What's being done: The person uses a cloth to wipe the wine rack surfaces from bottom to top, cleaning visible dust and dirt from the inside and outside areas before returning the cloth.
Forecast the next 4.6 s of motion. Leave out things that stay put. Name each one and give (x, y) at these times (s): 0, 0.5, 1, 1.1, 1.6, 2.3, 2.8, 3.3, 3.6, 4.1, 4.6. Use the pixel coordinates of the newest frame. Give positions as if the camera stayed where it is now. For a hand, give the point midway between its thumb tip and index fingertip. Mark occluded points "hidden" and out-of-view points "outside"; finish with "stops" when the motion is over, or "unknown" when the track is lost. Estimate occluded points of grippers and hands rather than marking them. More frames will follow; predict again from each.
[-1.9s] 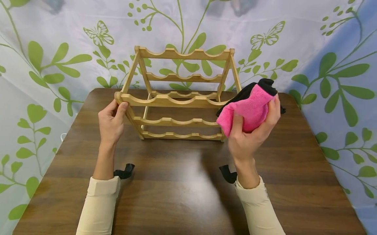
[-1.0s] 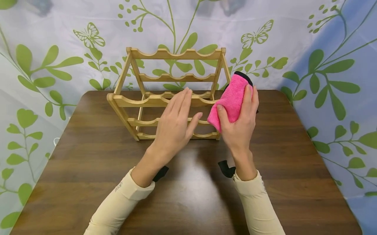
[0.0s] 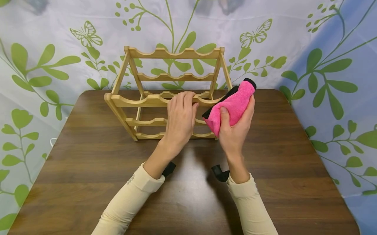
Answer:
pink and black cloth: (231, 108) (231, 110) (230, 112) (229, 112) (226, 119) (226, 122) (224, 124) (220, 131) (219, 135) (217, 137) (215, 141)
right hand: (238, 99) (239, 102) (240, 105) (240, 105) (238, 111) (236, 114) (234, 116) (231, 122) (229, 126) (228, 129) (226, 133)

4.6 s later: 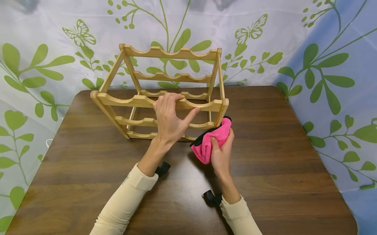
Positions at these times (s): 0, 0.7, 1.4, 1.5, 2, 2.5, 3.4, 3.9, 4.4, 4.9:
wooden wine rack: (164, 94) (165, 95) (165, 94) (164, 94) (162, 97) (160, 98) (158, 101) stops
pink and black cloth: (212, 140) (209, 146) (211, 151) (212, 151) (221, 145) (233, 113) (211, 119) (210, 115) (209, 113) (209, 109)
left hand: (194, 103) (191, 103) (189, 105) (189, 105) (181, 109) (178, 110) (171, 113) (171, 113) (169, 114) (167, 115)
right hand: (223, 131) (219, 136) (218, 141) (218, 142) (230, 134) (242, 105) (209, 117) (213, 111) (212, 108) (212, 104)

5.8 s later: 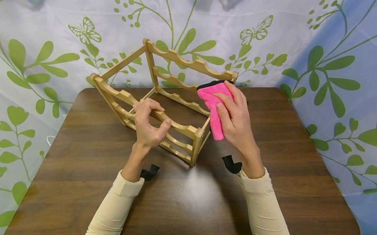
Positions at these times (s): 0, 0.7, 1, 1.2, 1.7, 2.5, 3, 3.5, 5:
pink and black cloth: (219, 104) (224, 102) (226, 102) (227, 102) (227, 102) (232, 102) (256, 92) (239, 96) (235, 108)
left hand: (167, 115) (166, 115) (164, 115) (162, 115) (160, 114) (159, 111) (195, 132) (196, 138) (179, 141)
right hand: (219, 100) (223, 97) (226, 96) (226, 96) (226, 96) (239, 96) (269, 87) (247, 85) (244, 96)

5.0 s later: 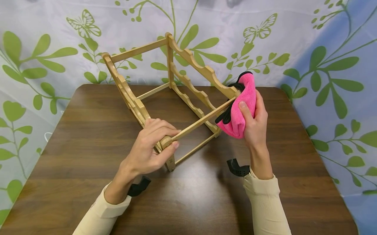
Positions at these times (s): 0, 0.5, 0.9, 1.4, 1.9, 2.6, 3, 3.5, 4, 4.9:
wooden wine rack: (171, 99) (174, 98) (173, 97) (172, 96) (170, 96) (167, 97) stops
pink and black cloth: (239, 106) (240, 110) (238, 113) (231, 120) (226, 126) (217, 130) (213, 137) (214, 140) (209, 148) (225, 142)
left hand: (182, 140) (179, 140) (175, 138) (168, 135) (159, 133) (149, 131) (146, 129) (145, 130) (138, 128) (168, 119)
right hand: (248, 95) (249, 99) (249, 101) (241, 108) (233, 114) (224, 120) (219, 126) (220, 129) (214, 137) (224, 131)

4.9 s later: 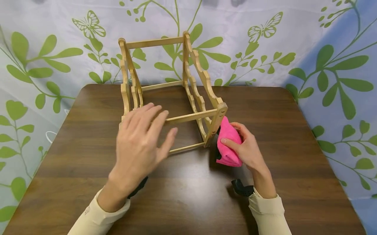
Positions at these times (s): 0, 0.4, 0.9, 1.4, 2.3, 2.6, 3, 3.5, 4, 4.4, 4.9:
pink and black cloth: (229, 142) (243, 113) (226, 110) (225, 111) (220, 119) (219, 120) (218, 120) (215, 122) (212, 120) (210, 119) (209, 118)
left hand: (172, 119) (209, 122) (207, 118) (204, 118) (198, 121) (195, 121) (193, 121) (188, 123) (183, 123) (180, 123) (176, 125)
right hand: (228, 132) (256, 104) (231, 100) (230, 103) (228, 110) (226, 110) (224, 113) (219, 114) (217, 112) (214, 113) (214, 112)

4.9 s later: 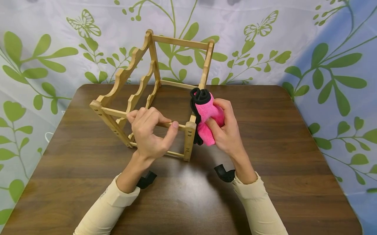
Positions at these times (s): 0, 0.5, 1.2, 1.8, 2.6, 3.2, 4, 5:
wooden wine rack: (163, 96) (163, 96) (163, 97) (164, 97) (166, 97) (170, 97) stops
pink and black cloth: (206, 116) (205, 115) (207, 111) (210, 106) (211, 107) (214, 108) (220, 107) (213, 96)
right hand: (211, 111) (210, 109) (213, 104) (217, 99) (218, 102) (221, 102) (228, 102) (207, 95)

